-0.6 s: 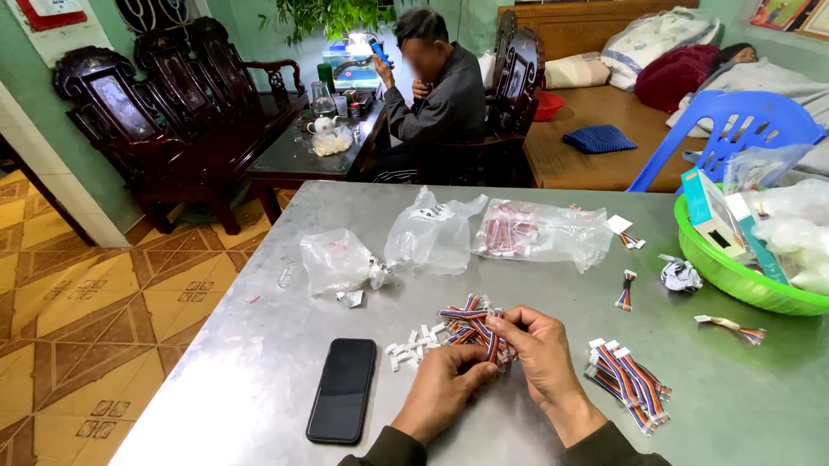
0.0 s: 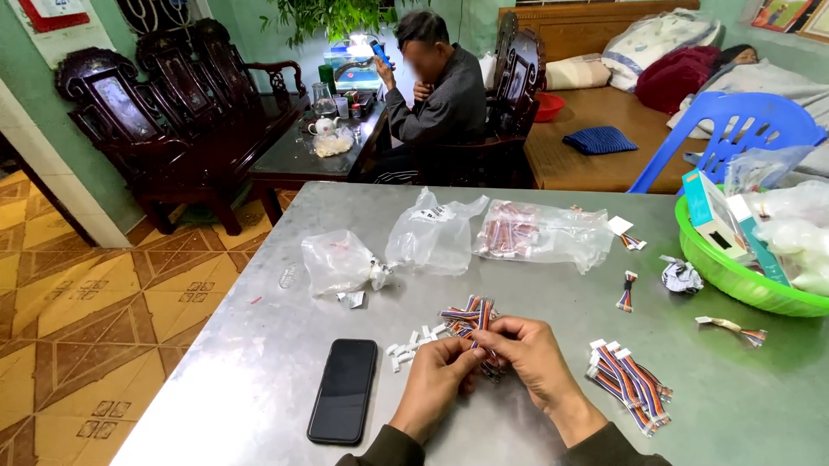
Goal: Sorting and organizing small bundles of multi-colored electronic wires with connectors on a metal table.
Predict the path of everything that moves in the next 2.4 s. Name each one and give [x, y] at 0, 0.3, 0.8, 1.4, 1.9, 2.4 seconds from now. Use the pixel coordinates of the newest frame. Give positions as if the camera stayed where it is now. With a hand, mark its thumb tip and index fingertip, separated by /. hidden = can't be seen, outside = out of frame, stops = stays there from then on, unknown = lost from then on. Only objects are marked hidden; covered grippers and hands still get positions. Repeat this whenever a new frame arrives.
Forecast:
multi-colored ribbon wire with connector: [484, 326] [482, 324] [486, 333] [494, 339] [466, 315] [466, 317]
left hand: [482, 350]/[479, 367] [487, 355]/[492, 364] [492, 360]/[484, 377] [492, 362]/[492, 373] [468, 339]/[467, 347] [470, 338]/[468, 348]
right hand: [472, 333]/[481, 346] [473, 335]/[491, 353] [480, 332]/[484, 338] [493, 317]/[499, 323] [475, 334]/[470, 329] [472, 334]/[473, 339]

